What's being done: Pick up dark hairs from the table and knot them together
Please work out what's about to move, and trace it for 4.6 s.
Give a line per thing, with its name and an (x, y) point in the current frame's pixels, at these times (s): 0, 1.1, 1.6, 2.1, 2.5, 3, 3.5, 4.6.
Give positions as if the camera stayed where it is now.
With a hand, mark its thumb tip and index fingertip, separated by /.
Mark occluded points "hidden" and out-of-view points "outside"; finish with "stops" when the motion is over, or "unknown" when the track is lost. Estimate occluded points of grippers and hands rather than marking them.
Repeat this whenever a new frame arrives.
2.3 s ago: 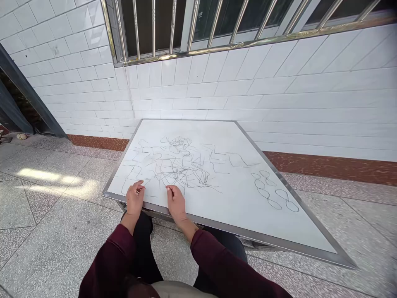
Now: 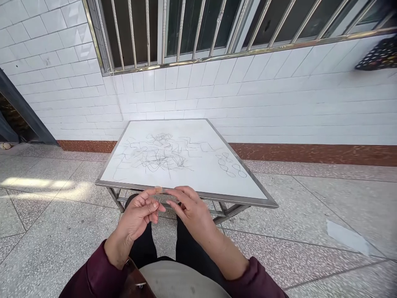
thin dark hair strand: (160, 201) (161, 201) (160, 204) (162, 207) (164, 203) (165, 200) (164, 198) (170, 200)
left hand: (159, 202)/(161, 191) (157, 200)/(145, 180) (157, 199)/(143, 179) (157, 205)/(159, 190) (160, 203)/(167, 192) (158, 200)/(162, 186) (156, 196)/(155, 181) (163, 197)/(165, 185)
right hand: (170, 199)/(165, 191) (165, 200)/(163, 206) (162, 207)/(160, 212) (164, 208)/(168, 218) (165, 199)/(166, 211) (174, 194)/(167, 204) (171, 195)/(170, 201) (178, 199)/(175, 205)

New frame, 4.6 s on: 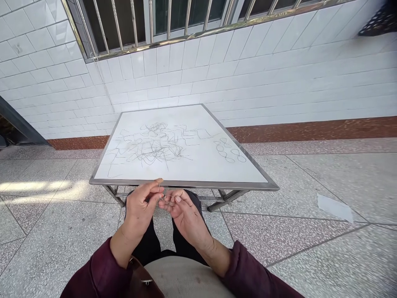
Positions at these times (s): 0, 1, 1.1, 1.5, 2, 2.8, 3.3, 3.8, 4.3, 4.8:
thin dark hair strand: (167, 197) (169, 196) (170, 195) (169, 198) (163, 203) (163, 204) (162, 207) (164, 208) (166, 210) (166, 211)
left hand: (160, 194)/(161, 181) (163, 195)/(163, 181) (164, 194)/(151, 176) (165, 198)/(163, 190) (170, 209)/(167, 193) (168, 205)/(163, 191) (168, 211)/(163, 191) (168, 214)/(163, 192) (170, 216)/(164, 196) (172, 221)/(166, 198)
right hand: (176, 195)/(173, 202) (169, 191)/(171, 198) (171, 189)/(173, 197) (174, 190)/(174, 195) (167, 199)/(168, 205) (167, 202)/(165, 207) (165, 204)/(162, 208) (166, 202)/(162, 206) (168, 201)/(165, 202) (167, 201)/(164, 203)

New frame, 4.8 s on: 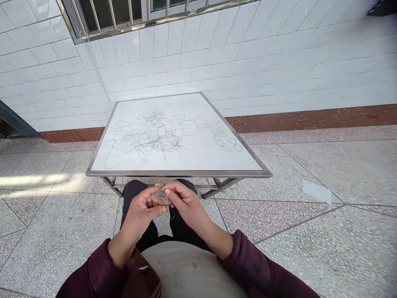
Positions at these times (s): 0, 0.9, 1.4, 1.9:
thin dark hair strand: (164, 199) (164, 200) (161, 202) (158, 209)
left hand: (170, 209)/(164, 187) (168, 206)/(162, 186) (166, 208)/(160, 184) (166, 217)/(160, 185)
right hand: (166, 190)/(162, 192) (166, 193)/(162, 195) (167, 198)/(158, 196) (160, 205)/(152, 208)

